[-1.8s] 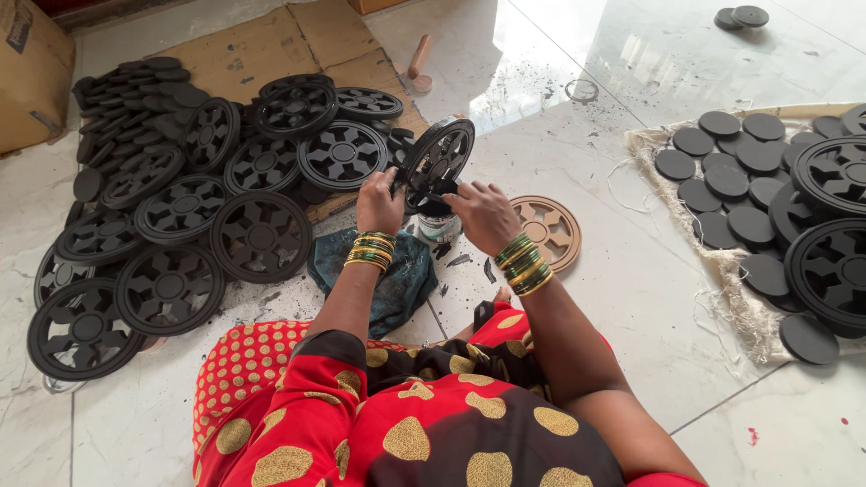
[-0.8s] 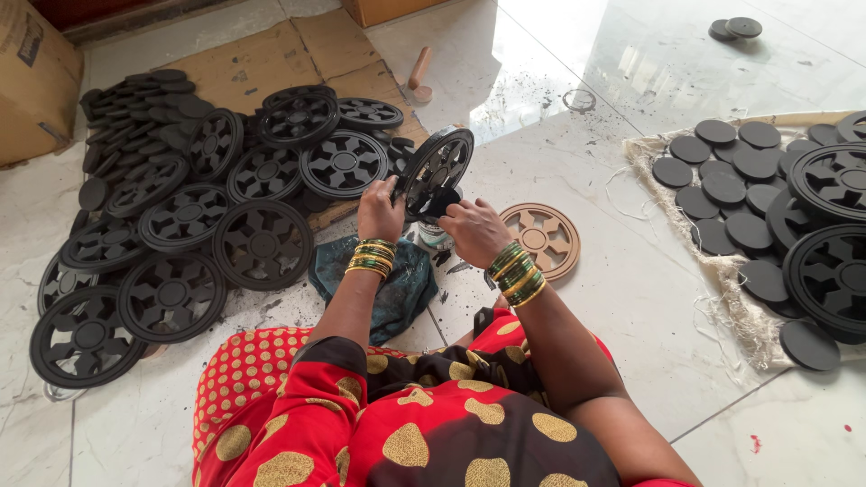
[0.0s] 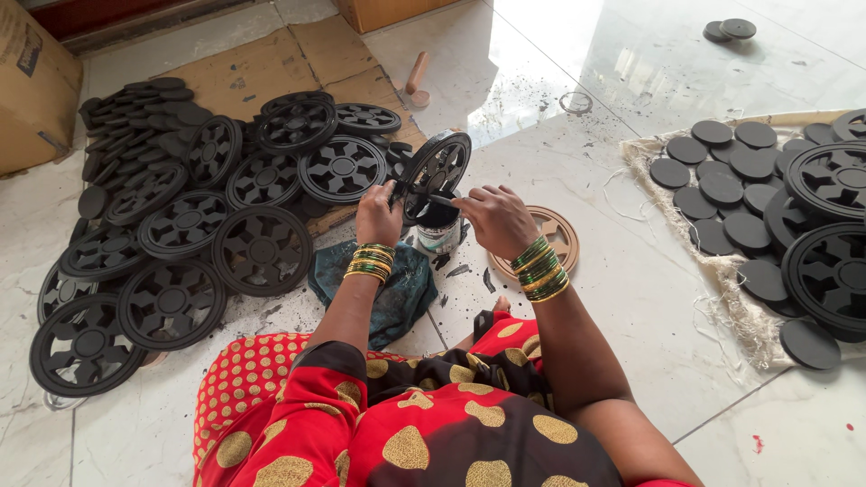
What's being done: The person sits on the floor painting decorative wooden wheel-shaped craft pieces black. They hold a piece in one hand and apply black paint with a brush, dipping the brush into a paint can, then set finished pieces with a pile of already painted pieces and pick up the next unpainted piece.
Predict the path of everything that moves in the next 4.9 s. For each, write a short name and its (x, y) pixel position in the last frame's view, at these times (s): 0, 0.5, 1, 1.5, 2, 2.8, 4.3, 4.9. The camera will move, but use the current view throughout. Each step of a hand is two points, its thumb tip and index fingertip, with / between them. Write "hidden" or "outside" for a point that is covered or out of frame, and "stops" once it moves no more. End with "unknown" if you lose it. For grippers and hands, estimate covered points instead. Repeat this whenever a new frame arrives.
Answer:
thin black paintbrush: (444, 202) (431, 216) (431, 209) (431, 206) (454, 190) (461, 184) (465, 172) (486, 164)
right hand: (464, 213)/(455, 205) (454, 223)/(440, 215) (455, 220)/(442, 208) (453, 219)/(443, 210) (470, 201)/(465, 193) (478, 201)/(473, 195) (478, 191)/(472, 178) (502, 181)/(498, 171)

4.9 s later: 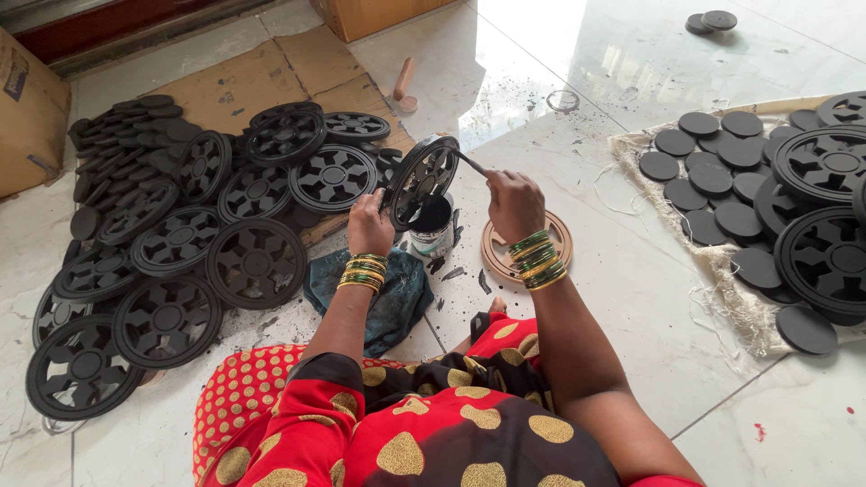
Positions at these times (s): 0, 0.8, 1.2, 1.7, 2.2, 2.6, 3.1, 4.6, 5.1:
thin black paintbrush: (476, 166) (470, 143) (476, 143) (476, 150) (476, 151) (485, 154) (482, 159) (504, 163) (448, 214)
left hand: (385, 210)/(381, 189) (383, 215)/(381, 191) (386, 215)/(381, 193) (389, 219)/(380, 198) (402, 192)/(394, 173) (406, 201)/(398, 180) (403, 204)/(396, 183) (396, 213)/(387, 191) (395, 210)/(385, 190)
right hand: (492, 182)/(488, 173) (496, 152)/(489, 144) (500, 151)/(495, 146) (498, 160)/(494, 152) (500, 165)/(496, 154) (516, 165)/(503, 156) (519, 169)/(504, 158) (531, 172)/(525, 167) (451, 218)/(448, 218)

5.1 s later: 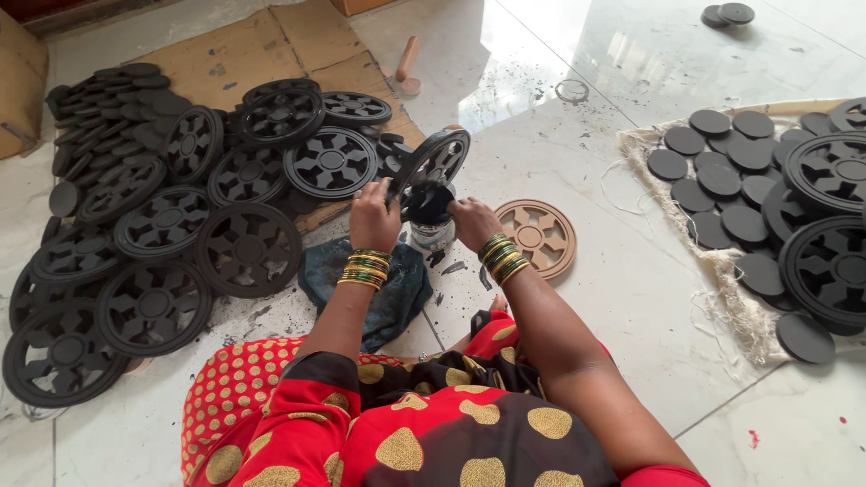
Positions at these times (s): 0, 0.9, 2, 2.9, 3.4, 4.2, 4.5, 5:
thin black paintbrush: (449, 206) (460, 210) (466, 198) (465, 206) (465, 203) (469, 196) (462, 208) (473, 211)
right hand: (452, 210)/(449, 209) (477, 212)/(472, 210) (471, 196)/(482, 203) (472, 205)/(483, 207) (472, 206)/(481, 208) (479, 197)/(489, 203) (471, 209)/(480, 212) (485, 206)/(493, 207)

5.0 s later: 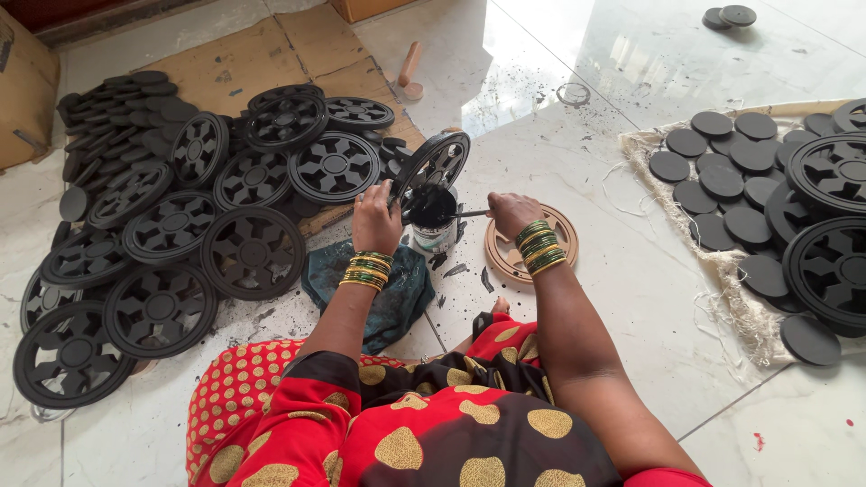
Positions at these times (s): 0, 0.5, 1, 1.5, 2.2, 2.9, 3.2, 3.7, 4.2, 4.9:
thin black paintbrush: (475, 214) (482, 193) (473, 186) (489, 178) (483, 170) (459, 175) (474, 167) (471, 167) (473, 171) (474, 183)
right hand: (487, 209)/(495, 210) (505, 197)/(510, 197) (494, 192)/(497, 191) (507, 183)/(511, 183) (493, 177)/(496, 178) (471, 186)/(478, 191) (483, 176)/(487, 184) (482, 178)/(481, 177) (480, 181)/(483, 182) (488, 188)/(490, 185)

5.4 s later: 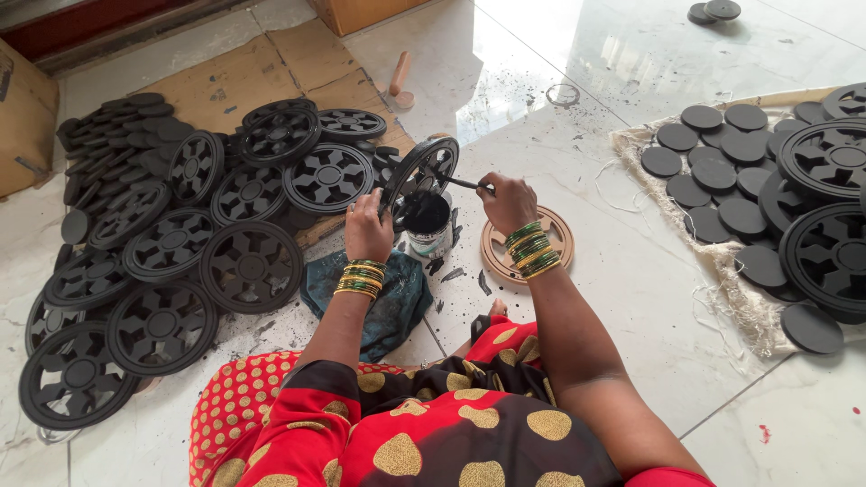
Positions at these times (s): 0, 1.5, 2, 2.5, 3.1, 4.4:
thin black paintbrush: (467, 184) (493, 146) (479, 148) (468, 152) (465, 151) (478, 165)
right hand: (479, 188)/(482, 186) (513, 158)/(511, 153) (494, 162)/(494, 150) (482, 168)/(480, 157) (476, 170)/(475, 157) (494, 167)/(493, 164)

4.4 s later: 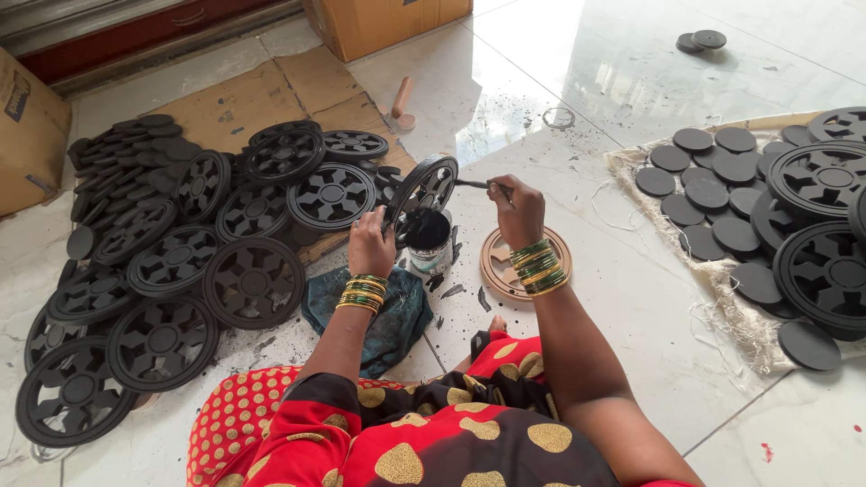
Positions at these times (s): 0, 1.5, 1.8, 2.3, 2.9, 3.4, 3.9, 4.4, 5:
thin black paintbrush: (478, 184) (473, 188) (472, 189) (472, 187) (474, 186) (491, 161) (479, 174) (472, 177) (469, 173)
right hand: (493, 186)/(492, 183) (501, 188)/(489, 189) (497, 187)/(486, 188) (494, 188)/(487, 189) (507, 189)/(498, 189) (513, 169)/(512, 162) (490, 185)/(486, 175) (485, 186)/(481, 178) (482, 186)/(479, 177)

